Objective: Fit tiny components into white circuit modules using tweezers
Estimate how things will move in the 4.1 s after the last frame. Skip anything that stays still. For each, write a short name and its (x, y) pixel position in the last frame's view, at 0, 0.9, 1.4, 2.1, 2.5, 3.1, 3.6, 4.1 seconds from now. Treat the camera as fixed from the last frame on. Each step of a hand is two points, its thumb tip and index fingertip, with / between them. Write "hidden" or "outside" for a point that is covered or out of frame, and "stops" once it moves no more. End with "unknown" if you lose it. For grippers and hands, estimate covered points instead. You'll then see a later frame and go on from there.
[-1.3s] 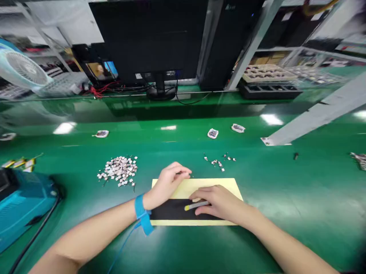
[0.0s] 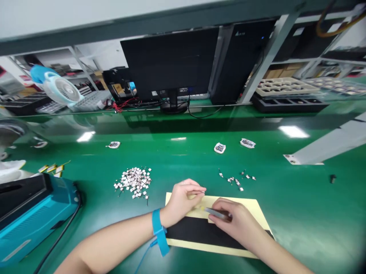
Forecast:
metal tweezers with yellow end: (215, 213) (234, 189) (230, 190) (235, 187) (237, 194) (233, 203) (229, 211) (211, 230)
tiny white wired component: hidden (215, 191) (215, 193) (215, 196) (219, 201) hidden hidden hidden
left hand: (204, 193)/(207, 190) (213, 194)/(220, 188) (213, 196)/(217, 187) (215, 200)/(218, 193) (221, 208)/(225, 194) (151, 172)/(151, 166) (159, 168)/(157, 170) (203, 191)/(203, 195)
right hand: (212, 213)/(213, 218) (218, 195)/(222, 201) (216, 196)/(219, 201) (216, 197)/(226, 204) (220, 201)/(227, 202) unknown

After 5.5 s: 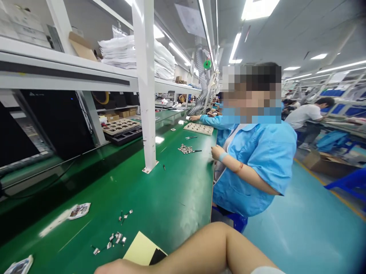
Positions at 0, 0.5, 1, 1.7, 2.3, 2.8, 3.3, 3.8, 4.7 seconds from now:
metal tweezers with yellow end: hidden hidden outside outside outside outside outside (113, 252) outside
white circuit module: (20, 266) (20, 266) (20, 266) (20, 266) (20, 266) (20, 266) (20, 266) outside outside

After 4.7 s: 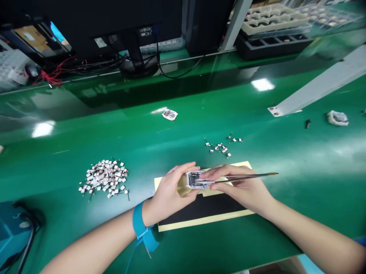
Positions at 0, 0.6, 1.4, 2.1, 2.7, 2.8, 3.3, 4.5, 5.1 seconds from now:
metal tweezers with yellow end: (237, 177) (248, 189) (243, 189) (251, 201) (244, 193) (245, 193) (253, 202) (255, 203) (258, 205)
white circuit module: (196, 180) (198, 178) (192, 183) (192, 188) (191, 187) (191, 186) (192, 188) (194, 190) (194, 190)
left hand: (197, 190)/(198, 165) (201, 192)/(194, 192) (198, 193)/(192, 195) (204, 202)/(195, 192) (203, 201)/(196, 191) (202, 201)/(196, 193) (205, 204)/(196, 195) (206, 206)/(197, 191) (205, 206)/(198, 192)
right hand: (211, 187)/(210, 182) (211, 194)/(211, 186) (212, 196)/(211, 191) (217, 204)/(215, 197) (214, 199)/(215, 195) (214, 199)/(215, 195) (219, 205)/(215, 203) (221, 204)/(218, 207) (220, 205)/(218, 207)

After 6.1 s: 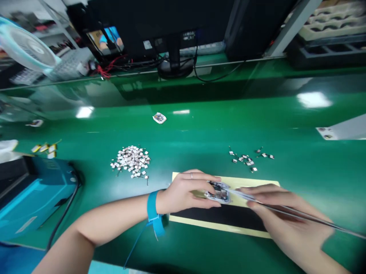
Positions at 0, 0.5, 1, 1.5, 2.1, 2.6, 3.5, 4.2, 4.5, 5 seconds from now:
metal tweezers with yellow end: (289, 212) (314, 219) (305, 221) (282, 207) (263, 201) (266, 212) (266, 203) (268, 206) (274, 205) (276, 221)
white circuit module: (217, 192) (133, 114) (118, 117) (101, 120) stops
white circuit module: (159, 118) (159, 118) (154, 114) (219, 186) (211, 186) (214, 184) (214, 184) (215, 189) (215, 191) (215, 193)
left hand: (221, 206)/(216, 197) (139, 119)/(136, 109) (156, 119)/(158, 109) (211, 195)/(213, 166) (210, 198)/(214, 168) (213, 197)/(207, 193) (213, 198)/(205, 196) (215, 205)/(213, 204) (216, 206)/(213, 200) (215, 207)/(210, 199)
right hand: (247, 203)/(256, 202) (257, 202)/(266, 202) (252, 200)/(260, 202) (236, 200)/(241, 195) (228, 200)/(228, 195) (225, 207)/(229, 200) (227, 198)/(230, 192) (228, 205)/(233, 200) (233, 206)/(239, 198) (232, 215)/(234, 210)

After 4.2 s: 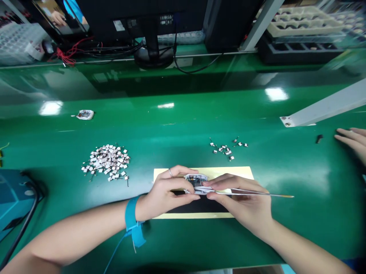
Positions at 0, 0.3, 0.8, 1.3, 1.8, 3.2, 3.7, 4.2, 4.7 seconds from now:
metal tweezers with yellow end: (243, 193) (248, 192) (250, 207) (249, 208) (252, 211) hidden hidden (222, 193) hidden
white circuit module: (196, 183) (196, 185) (196, 187) (196, 187) (195, 188) (161, 169) (112, 115) (109, 113) (109, 113)
left hand: (197, 198)/(195, 197) (198, 199)/(195, 193) (197, 201)/(193, 193) (197, 201)/(192, 193) (195, 203)/(191, 191) (176, 175)/(171, 164) (127, 118)/(123, 115) (121, 140)/(124, 132) (131, 143)/(130, 144)
right hand: (208, 196)/(212, 192) (213, 197)/(217, 190) (212, 206)/(213, 202) (214, 205)/(213, 204) (216, 206)/(214, 208) unknown

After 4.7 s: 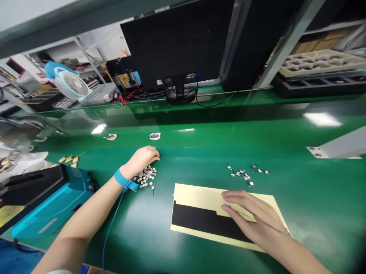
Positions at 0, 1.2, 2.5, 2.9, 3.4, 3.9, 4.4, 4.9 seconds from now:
metal tweezers with yellow end: hidden (213, 228) (226, 213) (233, 192) (233, 190) (241, 189) (237, 193) (233, 199)
tiny white wired component: hidden hidden (217, 189) (219, 194) (218, 197) hidden hidden hidden
left hand: (160, 159)/(159, 160) (217, 194)/(224, 193) (217, 193)/(221, 187) (218, 198)/(223, 192) (218, 200)/(223, 195) (213, 194)/(220, 189) (157, 171)/(155, 173) (164, 174)/(163, 176)
right hand: (228, 208)/(224, 204) (224, 218)/(220, 217) (222, 213)/(223, 214) (221, 198)/(223, 201) (220, 200)/(228, 204) (229, 193)/(232, 194) (231, 190)/(230, 183) (229, 195)/(224, 192)

